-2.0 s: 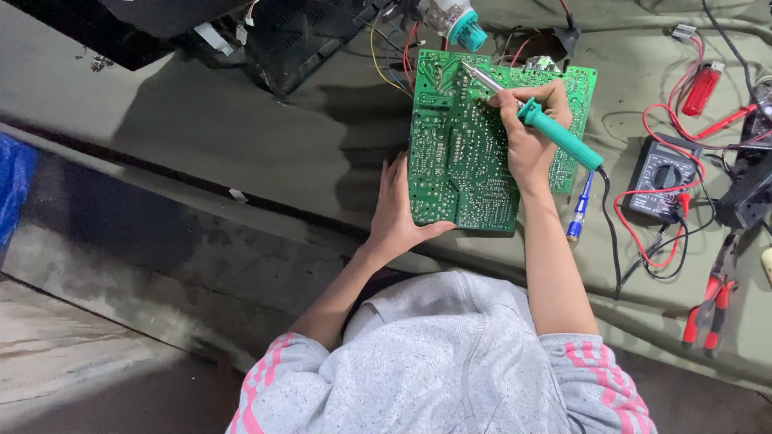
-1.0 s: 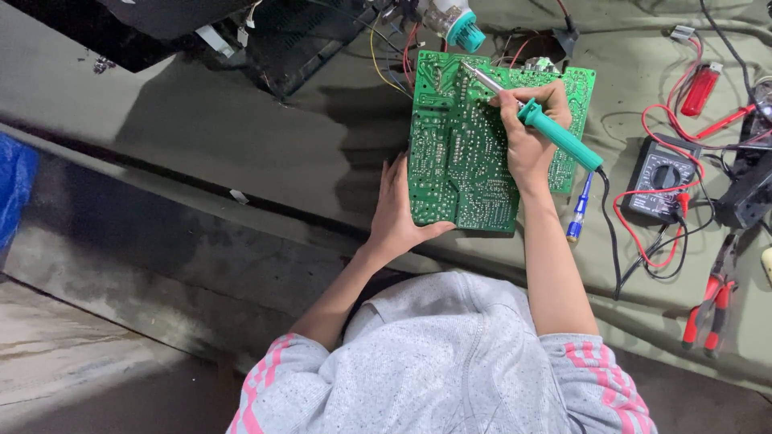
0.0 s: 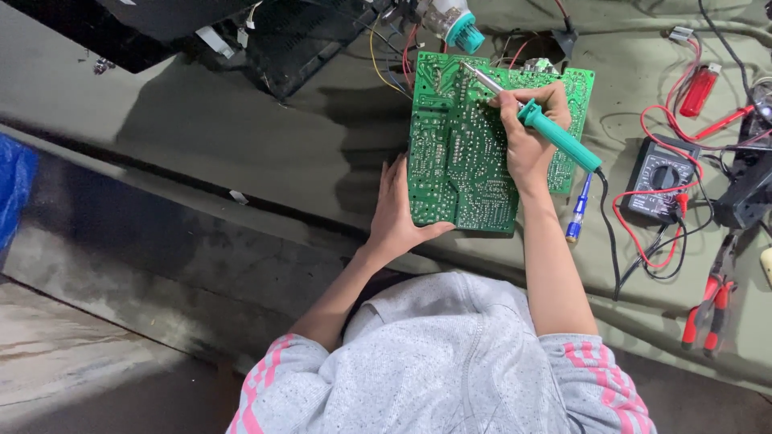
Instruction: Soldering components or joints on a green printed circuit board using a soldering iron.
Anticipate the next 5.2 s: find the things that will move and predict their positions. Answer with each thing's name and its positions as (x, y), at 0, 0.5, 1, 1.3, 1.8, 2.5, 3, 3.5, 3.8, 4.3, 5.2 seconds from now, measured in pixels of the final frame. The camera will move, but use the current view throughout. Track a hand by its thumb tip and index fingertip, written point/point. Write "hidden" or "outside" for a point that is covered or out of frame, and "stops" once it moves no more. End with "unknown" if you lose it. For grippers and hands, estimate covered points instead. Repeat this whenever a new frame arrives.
soldering iron with teal handle: (534, 116) (533, 116) (550, 121) (590, 138) (615, 178) (607, 178) (608, 180) (572, 137) (530, 117) (521, 118) (519, 119)
right hand: (502, 89)/(519, 98) (502, 89)/(520, 99) (522, 93)/(532, 104) (561, 105)/(568, 112) (623, 164)/(597, 176) (612, 164)/(590, 175) (617, 164)/(590, 178) (551, 108)/(552, 126) (507, 88)/(512, 107) (499, 91)/(505, 107) (496, 87)/(496, 103)

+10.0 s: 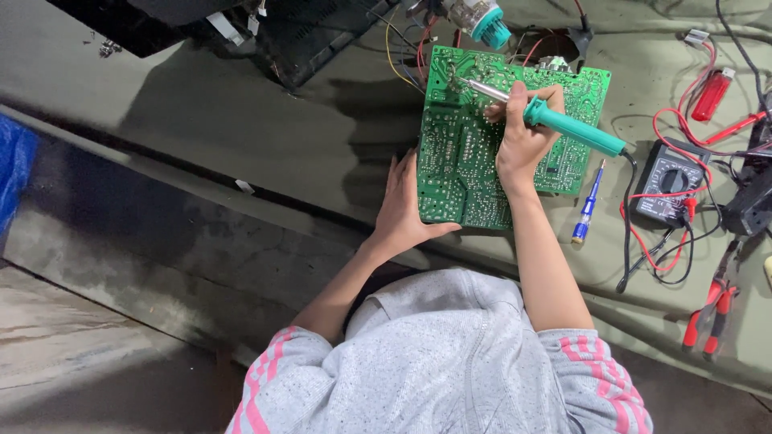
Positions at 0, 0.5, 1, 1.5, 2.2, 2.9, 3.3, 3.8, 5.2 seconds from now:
right hand: (517, 82)/(518, 96) (512, 82)/(519, 94) (512, 79)/(516, 92) (511, 80)/(517, 95) (510, 80)/(514, 95) (509, 81)/(513, 93) (510, 80)/(514, 93) (505, 81)/(513, 92) (496, 83)/(508, 88)

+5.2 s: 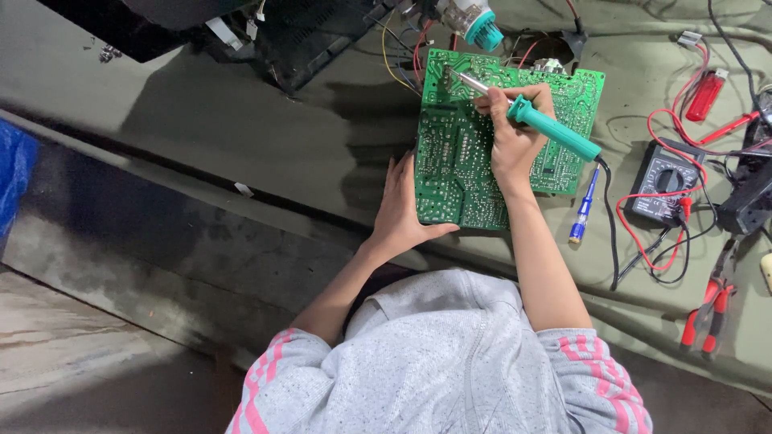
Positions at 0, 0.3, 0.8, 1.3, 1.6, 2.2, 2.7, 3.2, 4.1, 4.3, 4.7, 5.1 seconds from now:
soldering iron with teal handle: (525, 112) (524, 111) (523, 111) (523, 112) (524, 111) (535, 117) (535, 119) (535, 118) (535, 119) (540, 119) (569, 142) (613, 184)
right hand: (491, 84)/(504, 90) (489, 84)/(502, 88) (487, 84)/(500, 89) (487, 84)/(500, 89) (489, 84)/(502, 88) (510, 86)/(511, 100) (508, 88)/(511, 102) (508, 86)/(510, 100) (511, 87)/(513, 101) (514, 89)/(517, 99) (562, 118)/(550, 122) (602, 169)/(589, 178)

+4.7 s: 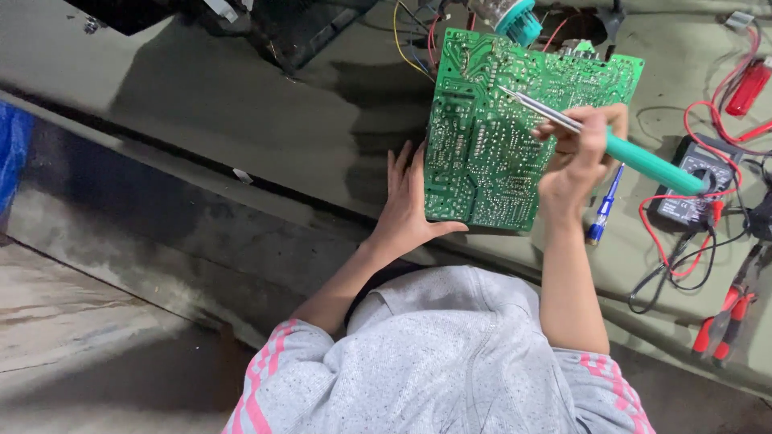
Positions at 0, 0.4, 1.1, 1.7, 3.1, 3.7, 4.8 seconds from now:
soldering iron with teal handle: (602, 140) (648, 188) (592, 182) (587, 173) stops
left hand: (469, 230)/(425, 145) (469, 218)/(430, 158) (465, 213)/(422, 161) (464, 214)/(420, 161) stops
right hand: (597, 113)/(581, 115) (637, 172)/(620, 179) (561, 149)/(571, 167) (569, 137)/(576, 158) (569, 137)/(567, 156) stops

